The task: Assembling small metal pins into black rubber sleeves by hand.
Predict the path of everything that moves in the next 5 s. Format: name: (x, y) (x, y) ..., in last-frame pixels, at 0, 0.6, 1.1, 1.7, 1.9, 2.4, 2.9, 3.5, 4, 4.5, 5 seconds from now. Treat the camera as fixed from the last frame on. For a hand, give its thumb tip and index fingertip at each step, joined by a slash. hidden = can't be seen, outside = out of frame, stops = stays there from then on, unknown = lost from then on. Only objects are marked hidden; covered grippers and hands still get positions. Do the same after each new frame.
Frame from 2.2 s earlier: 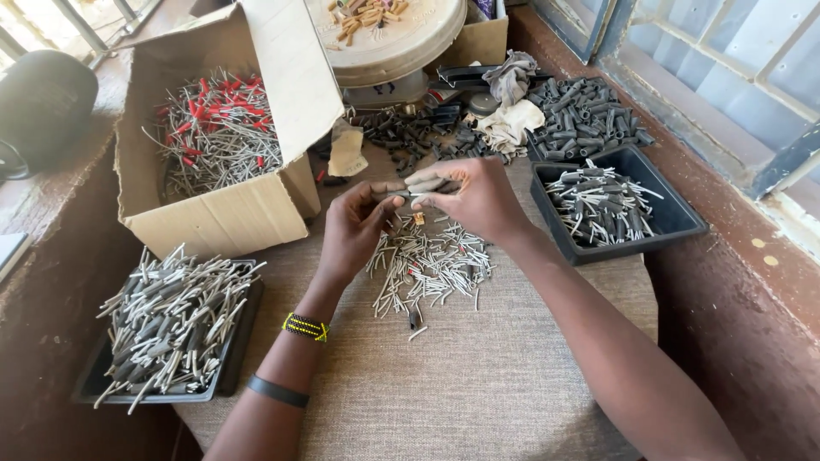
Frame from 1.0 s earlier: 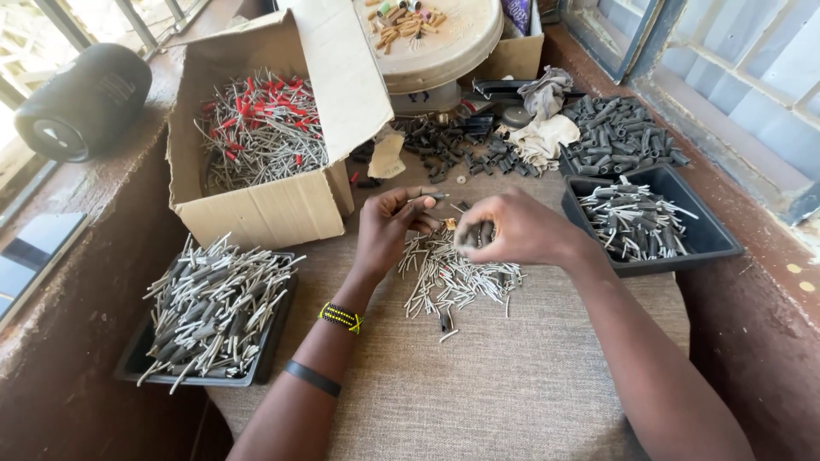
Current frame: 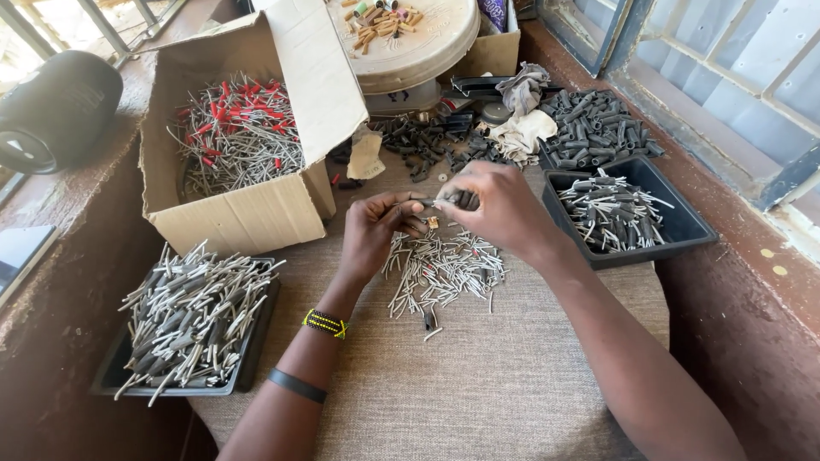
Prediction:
black rubber sleeve: (425, 202) (430, 203) (424, 199) (420, 195) (421, 194) (408, 184) (409, 185) (412, 187) (419, 192) (422, 191) (441, 196)
thin metal pin: hidden hidden hidden hidden hidden hidden (432, 279) (429, 183) (432, 187) (431, 189) hidden
left hand: (420, 208)/(424, 199) (420, 204)/(430, 199) (419, 200)/(428, 196) (413, 197)/(422, 194) (412, 196)/(422, 194) (401, 189)/(413, 193) (400, 189)/(406, 189) (405, 190)/(415, 191) (414, 195)/(422, 196) (415, 193)/(423, 195) (432, 199)/(435, 224)
right hand: (446, 204)/(445, 201) (452, 215)/(451, 214) (455, 222)/(457, 227) (443, 186)/(445, 181) (440, 189)/(441, 186) (418, 198)/(418, 190) (439, 278)/(433, 266) (443, 191)/(443, 184) (446, 186)/(445, 176) (436, 189)/(430, 181) (455, 193)/(454, 187)

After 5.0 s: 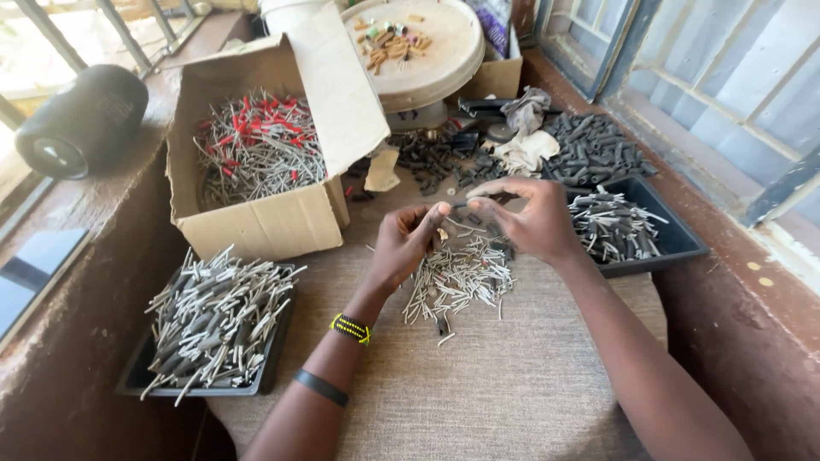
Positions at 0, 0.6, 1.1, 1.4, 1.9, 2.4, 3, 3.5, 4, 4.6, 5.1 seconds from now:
black rubber sleeve: (457, 205) (579, 194) hidden hidden hidden hidden hidden hidden hidden hidden hidden
black rubber sleeve: hidden hidden (482, 233) (454, 224) (422, 207) (431, 201) (447, 213) (434, 210) (440, 227) (438, 214) (445, 216)
thin metal pin: hidden hidden hidden hidden (461, 272) (454, 212) (458, 214) hidden hidden hidden hidden
thin metal pin: hidden hidden hidden hidden hidden hidden hidden (461, 285) (446, 231) (448, 212) (449, 215)
left hand: (449, 208)/(450, 231) (430, 209)/(431, 218) (438, 222)/(442, 216) (455, 230)/(450, 215) (419, 203)/(418, 194) (424, 204)/(427, 198) (441, 215)/(442, 206) (428, 214)/(427, 204) (436, 223)/(437, 216) (431, 215)/(431, 206) (439, 220)/(442, 216)
right hand: (471, 202)/(469, 196) (586, 189)/(579, 183) (482, 251)/(479, 230) (457, 228)/(451, 193) (464, 284)/(456, 270) (466, 213)/(457, 206) (463, 216)/(459, 198) (461, 292)/(454, 271) (452, 236)/(456, 237) (458, 212)/(457, 204) (459, 214)/(457, 207)

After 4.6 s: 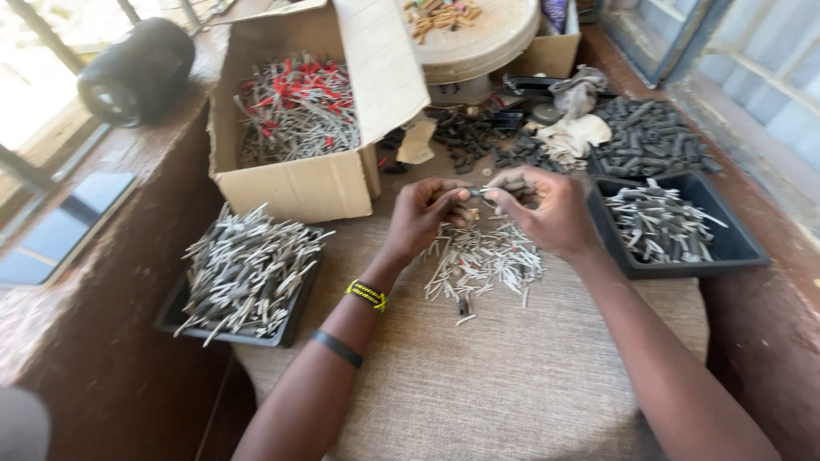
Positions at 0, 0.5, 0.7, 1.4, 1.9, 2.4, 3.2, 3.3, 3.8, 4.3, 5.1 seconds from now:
black rubber sleeve: (473, 193) (481, 196) (476, 196) (477, 200) (482, 204) (470, 194) (478, 207) (477, 208) (475, 205) (478, 212) (470, 201)
thin metal pin: (484, 191) (486, 194) (486, 196) (487, 200) (490, 210) hidden hidden hidden hidden hidden hidden
thin metal pin: hidden hidden hidden hidden hidden hidden hidden (480, 271) (495, 209) (491, 214) (487, 204)
left hand: (466, 193)/(467, 184) (474, 199)/(477, 196) (469, 199)/(474, 190) (474, 203)/(477, 192) (479, 204)/(484, 207) (463, 195)/(469, 199) (475, 206)/(482, 205) (475, 207)/(481, 205) (471, 205)/(477, 205) (474, 210)/(484, 208) (467, 202)/(472, 200)
right hand: (495, 192)/(495, 183) (495, 195)/(494, 187) (485, 199)/(487, 191) (488, 196)/(492, 184) (489, 204)/(498, 196) (511, 183)/(520, 186) (483, 279)/(478, 257) (480, 276)/(484, 269) (504, 214)/(504, 211) (502, 219)/(498, 218) (494, 203)/(519, 211)

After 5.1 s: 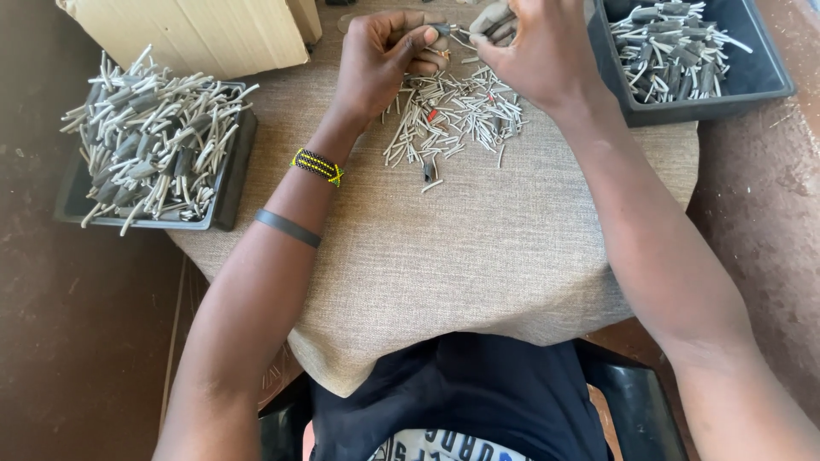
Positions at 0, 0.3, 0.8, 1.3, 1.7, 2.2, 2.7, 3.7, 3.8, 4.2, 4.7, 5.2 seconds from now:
black rubber sleeve: (441, 29) (448, 37) (438, 23) (447, 33) (444, 31) (453, 41) (451, 42) (448, 31) (450, 32) (449, 31) (451, 32) (454, 18)
thin metal pin: hidden hidden hidden (450, 100) (461, 34) (463, 41) hidden hidden hidden hidden hidden hidden
thin metal pin: hidden hidden hidden hidden hidden hidden hidden (463, 72) (469, 42) (462, 28) (461, 28) hidden
left hand: (436, 30)/(444, 28) (446, 37)/(450, 42) (431, 25)/(443, 21) (439, 33)/(446, 24) (436, 32)/(448, 39) (447, 43)/(461, 37) (443, 42)/(458, 48) (438, 29)/(448, 28) (439, 28)/(451, 34) (442, 28)/(454, 43) (445, 33)/(453, 42) (450, 16)/(456, 9)
right hand: (472, 31)/(504, 39) (454, 38)/(475, 29) (443, 64)/(467, 55) (454, 111)/(463, 100) (475, 38)/(475, 37) (463, 48)/(473, 27) (464, 46)/(468, 30) (466, 75)/(468, 71) (478, 34)/(477, 34) (477, 20)/(475, 22) (471, 21)/(469, 22) (479, 6)/(475, 9)

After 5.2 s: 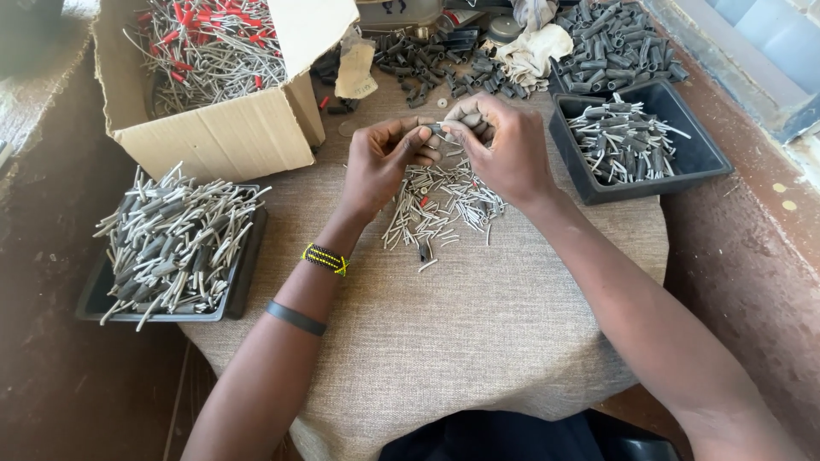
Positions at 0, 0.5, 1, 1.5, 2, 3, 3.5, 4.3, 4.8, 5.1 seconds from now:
black rubber sleeve: (434, 129) (435, 128) (424, 117) (424, 113) (429, 114) (449, 132) (702, 83) hidden hidden hidden
black rubber sleeve: hidden hidden hidden hidden hidden hidden hidden hidden (469, 132) (430, 141)
left hand: (430, 129)/(436, 122) (427, 131)/(431, 121) (418, 120)/(426, 112) (417, 119)/(427, 110) (422, 121)/(427, 108) (439, 137)/(434, 116) (426, 154)/(433, 147) (423, 171)/(431, 164) (419, 146)/(425, 130) (435, 146)/(429, 125)
right hand: (454, 120)/(451, 123) (452, 121)/(448, 126) (462, 101)/(460, 97) (462, 111)/(458, 106) (455, 108)/(454, 102) (463, 125)/(457, 114) (681, 98)/(680, 77) (484, 133)/(467, 119) (464, 121)/(467, 106) (431, 133)/(425, 114)

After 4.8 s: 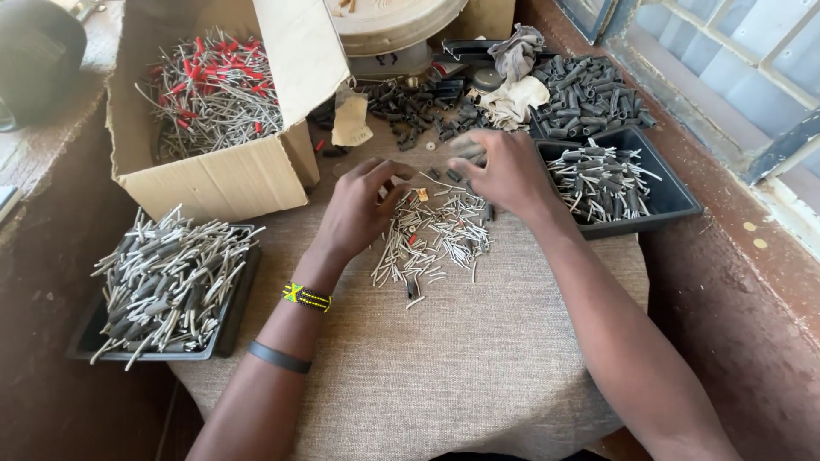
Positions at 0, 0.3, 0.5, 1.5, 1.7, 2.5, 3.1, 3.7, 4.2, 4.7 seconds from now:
black rubber sleeve: (454, 174) (415, 184) (411, 179) (384, 149) (384, 151) (389, 152) (385, 151) (391, 153) (403, 162) (411, 165)
thin metal pin: hidden hidden hidden (409, 153) (409, 155) (410, 153) (403, 151) (408, 153) (419, 164) (426, 165)
thin metal pin: hidden hidden hidden hidden hidden hidden hidden (439, 226) (428, 164) (427, 161)
left hand: (406, 188)/(412, 173) (420, 189)/(414, 169) (410, 180)/(409, 168) (376, 145)/(384, 147) (377, 145)/(385, 147) (382, 150)/(390, 143) (377, 153)/(379, 142) (382, 154)/(386, 147) (397, 161)/(400, 156) (405, 166)/(408, 158)
right hand: (448, 164)/(451, 151) (416, 177)/(411, 158) (414, 171)/(409, 152) (429, 156)/(426, 153) (431, 155)/(427, 153) (437, 150)/(429, 149) (434, 169)/(441, 182) (439, 230)/(444, 227) (431, 162)/(426, 151) (439, 161)/(433, 150)

